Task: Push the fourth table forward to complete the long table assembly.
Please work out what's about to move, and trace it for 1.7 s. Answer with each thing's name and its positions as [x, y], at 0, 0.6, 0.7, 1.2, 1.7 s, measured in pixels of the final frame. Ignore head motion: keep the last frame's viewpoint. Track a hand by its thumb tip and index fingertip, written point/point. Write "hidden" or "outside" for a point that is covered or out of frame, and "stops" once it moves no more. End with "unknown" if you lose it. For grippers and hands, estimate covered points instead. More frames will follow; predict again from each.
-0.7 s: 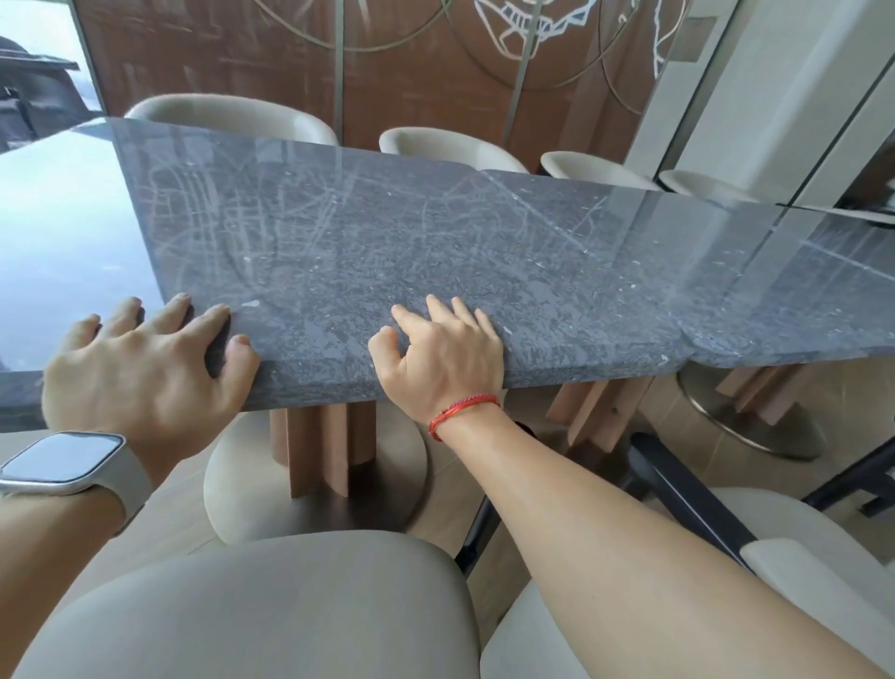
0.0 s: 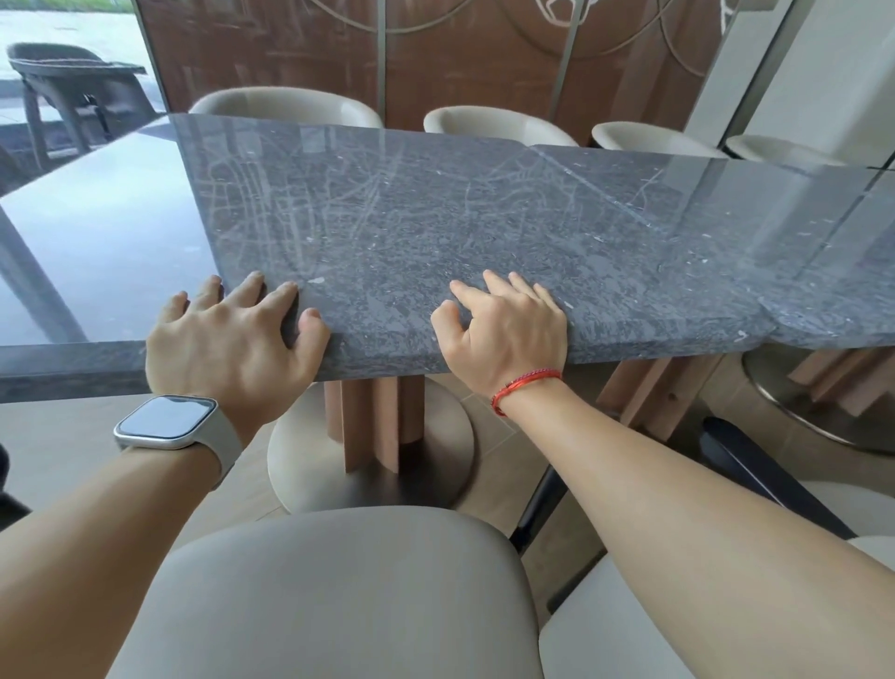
gray marble-top pedestal table: [392, 231] [380, 231] [379, 232] [359, 196] [369, 182]
left hand: [303, 303]/[284, 322] [305, 305]/[280, 326] [303, 305]/[278, 323] [312, 317]/[281, 298] [306, 315]/[276, 293]

